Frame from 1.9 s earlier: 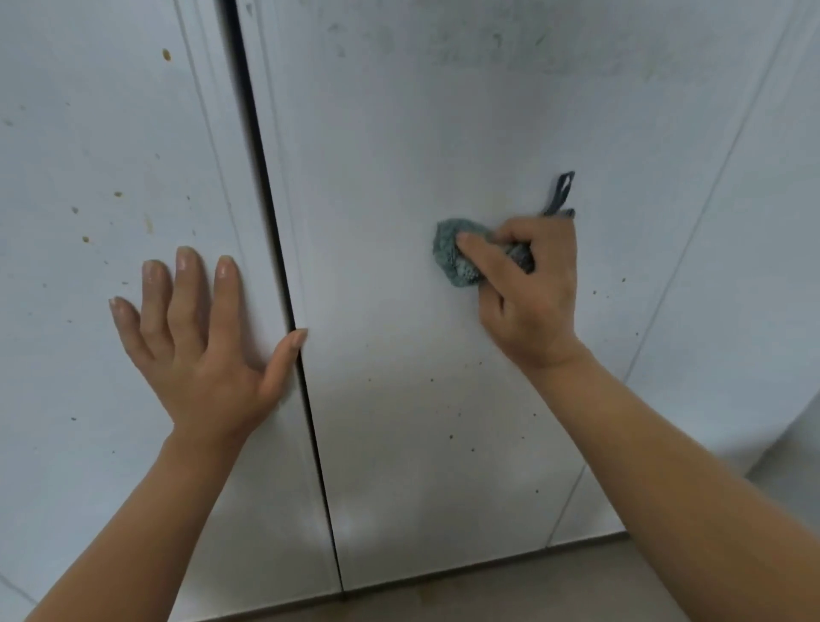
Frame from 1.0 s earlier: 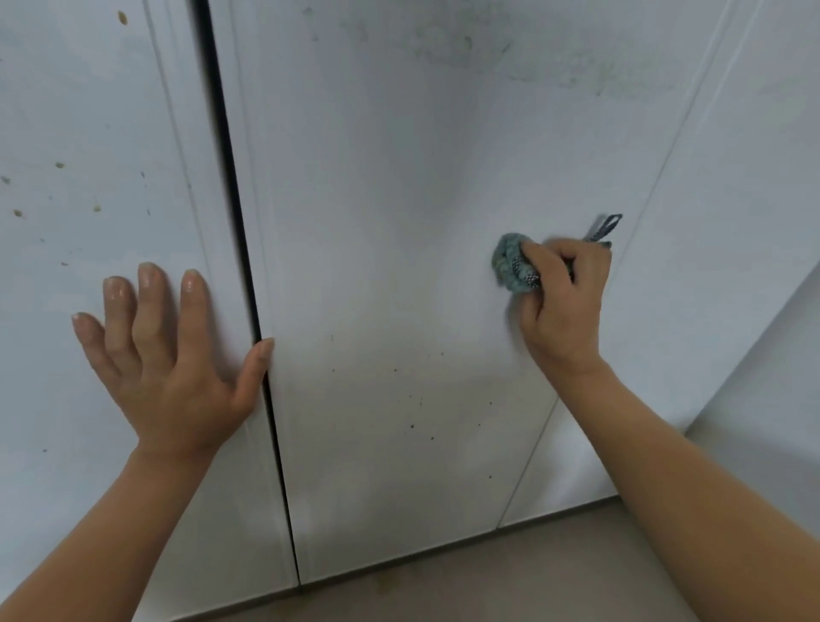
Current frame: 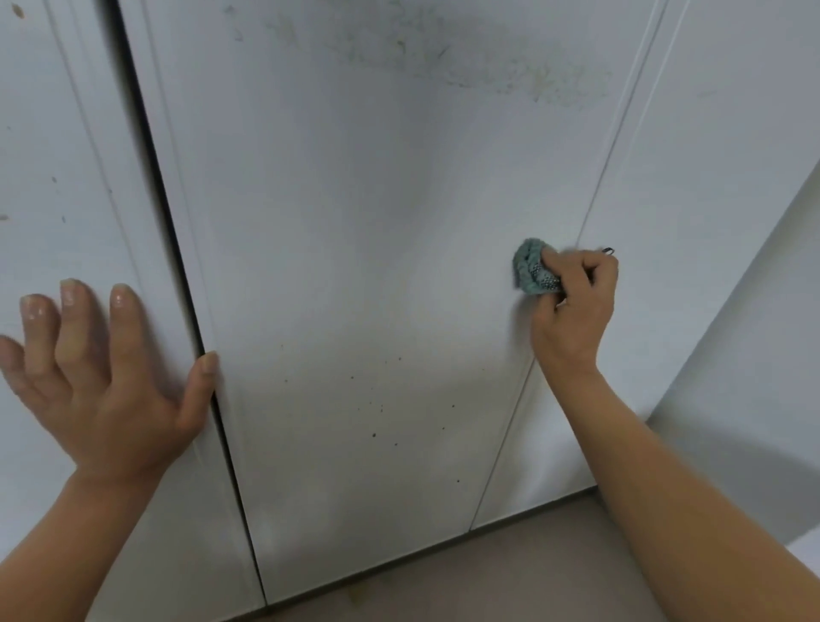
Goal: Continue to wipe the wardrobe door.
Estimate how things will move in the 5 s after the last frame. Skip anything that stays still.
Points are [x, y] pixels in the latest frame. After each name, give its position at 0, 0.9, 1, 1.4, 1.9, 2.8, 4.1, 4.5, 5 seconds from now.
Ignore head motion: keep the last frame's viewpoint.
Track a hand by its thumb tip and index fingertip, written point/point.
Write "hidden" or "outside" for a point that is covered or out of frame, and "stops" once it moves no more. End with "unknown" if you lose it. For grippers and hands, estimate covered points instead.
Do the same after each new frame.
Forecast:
green cleaning rag: [537, 267] [496, 347] [493, 349] [499, 337] [471, 338] [490, 318] [360, 397] [355, 431] [348, 401]
left hand: [193, 349]/[102, 289] [209, 455]/[119, 383] [207, 454]/[118, 384] [207, 443]/[120, 384] [210, 443]/[122, 387] stops
right hand: [561, 283]/[547, 250] [495, 372]/[513, 338] [495, 373]/[508, 339] [501, 361]/[508, 331] [488, 358]/[484, 326] [499, 336]/[511, 301] [377, 379]/[363, 376] [369, 415]/[352, 412] [368, 388]/[345, 380]

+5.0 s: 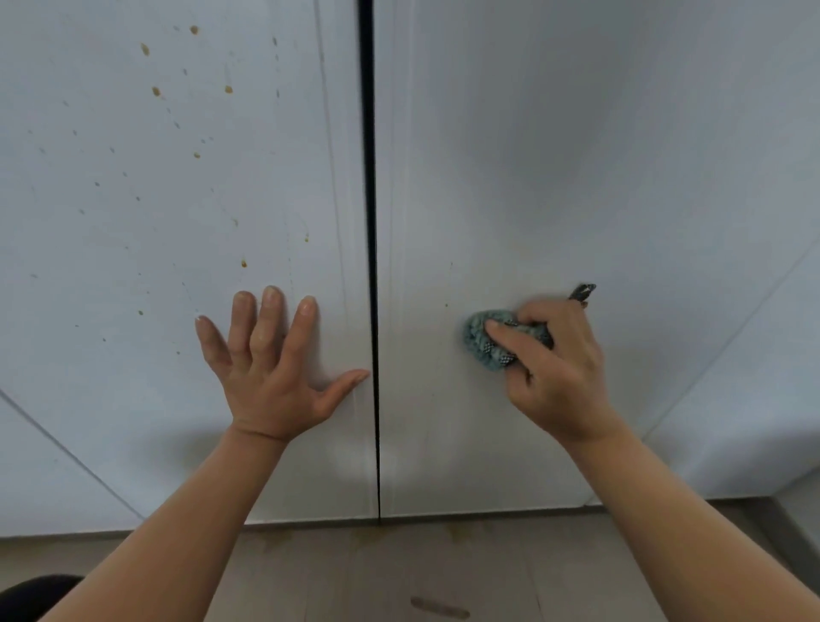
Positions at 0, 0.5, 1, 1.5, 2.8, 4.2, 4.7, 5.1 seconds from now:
green cleaning rag: [502, 339] [509, 327] [478, 322] [518, 251] [417, 374] [638, 364] [585, 385] [588, 374]
left hand: [361, 356]/[297, 287] [362, 355]/[295, 287] [361, 353]/[296, 286] [363, 353]/[296, 287] [347, 344]/[294, 287] [363, 358]/[301, 306] stops
right hand: [526, 327]/[502, 316] [533, 322]/[512, 305] [501, 314]/[483, 301] [544, 269]/[532, 236] [427, 357]/[413, 355] [629, 382]/[641, 364] [590, 406]/[593, 383] [582, 396]/[589, 374]

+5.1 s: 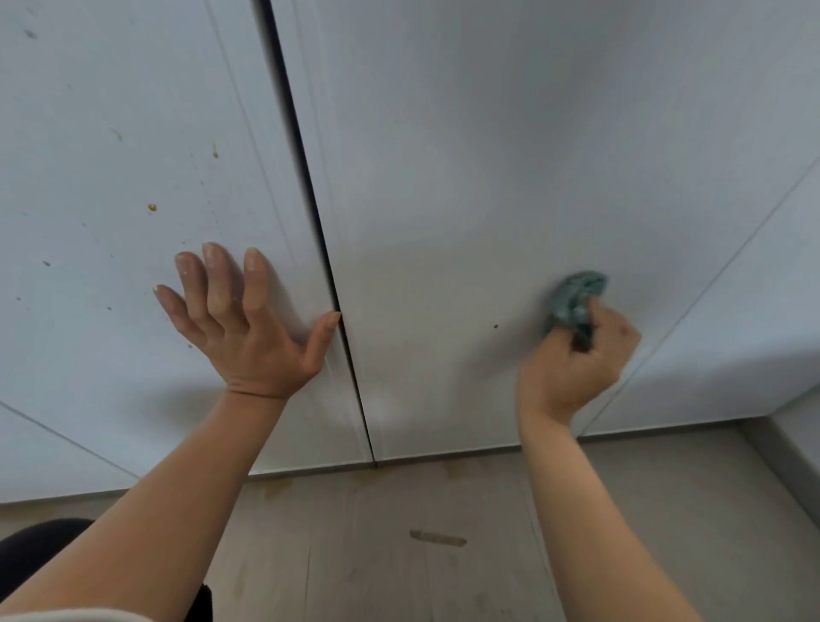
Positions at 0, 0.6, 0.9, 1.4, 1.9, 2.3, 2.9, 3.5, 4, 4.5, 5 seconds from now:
green cleaning rag: [578, 303] [471, 338] [558, 287] [505, 296] [433, 297] [370, 345] [371, 395] [633, 401] [585, 402] [599, 368] [527, 375]
left hand: [326, 300]/[239, 244] [327, 300]/[239, 243] [325, 300]/[238, 245] [327, 298]/[239, 244] [325, 298]/[239, 245] [322, 298]/[241, 245] [321, 299]/[240, 246] [343, 331]/[262, 274] [340, 326]/[248, 279] stops
right hand: [571, 327]/[579, 302] [500, 337]/[484, 324] [555, 305]/[566, 279] [510, 328]/[513, 285] [465, 315]/[447, 282] [395, 337]/[376, 330] [382, 377]/[370, 379] [628, 408]/[643, 398] [575, 410]/[595, 396] [593, 374]/[615, 360] [524, 403]/[533, 364]

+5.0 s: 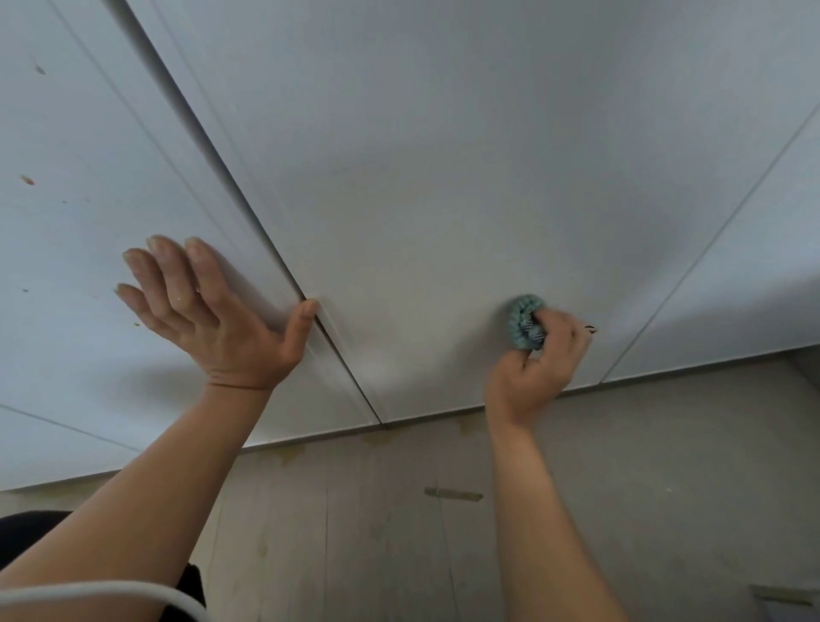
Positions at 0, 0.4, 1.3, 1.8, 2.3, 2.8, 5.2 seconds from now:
green cleaning rag: [528, 322] [504, 312] [375, 351] [382, 385] [472, 351] [496, 378] [579, 385]
right hand: [526, 354]/[534, 309] [510, 334]/[517, 298] [391, 347]/[371, 342] [396, 388]/[380, 377] [468, 365]/[478, 348] [496, 381]/[511, 374] [571, 388]/[577, 383]

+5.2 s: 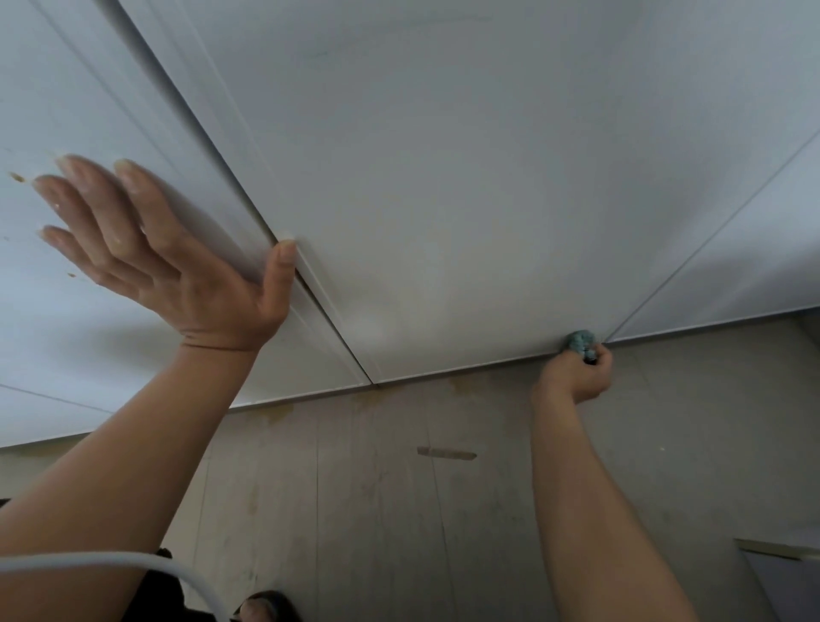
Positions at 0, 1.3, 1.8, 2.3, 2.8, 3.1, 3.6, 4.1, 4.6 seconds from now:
green cleaning rag: [582, 345] [526, 356] [476, 364] [397, 351] [368, 369] [509, 375] [563, 363] [452, 384] [369, 399]
right hand: [573, 348]/[579, 343] [517, 355]/[526, 352] [463, 365]/[473, 361] [389, 357]/[403, 342] [375, 378]/[373, 361] [511, 387]/[515, 380] [563, 380]/[565, 380] [452, 414]/[454, 396] [370, 435]/[371, 424]

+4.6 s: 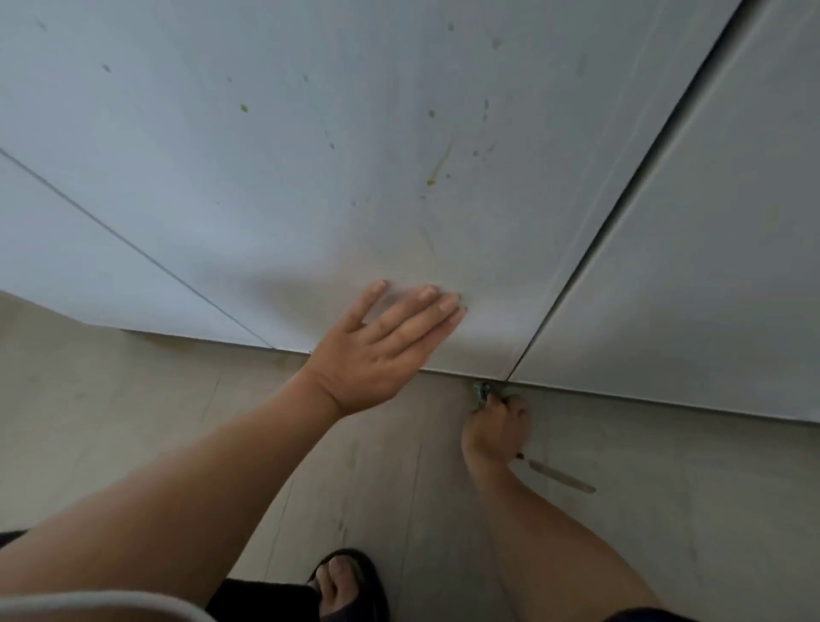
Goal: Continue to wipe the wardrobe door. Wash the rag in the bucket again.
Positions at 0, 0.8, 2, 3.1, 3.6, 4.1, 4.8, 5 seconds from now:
green cleaning rag: [486, 392] [83, 288] hidden outside outside outside outside outside
left hand: [418, 342]/[449, 308] outside unknown
right hand: [480, 430]/[482, 419] [85, 283]/[127, 258] unknown

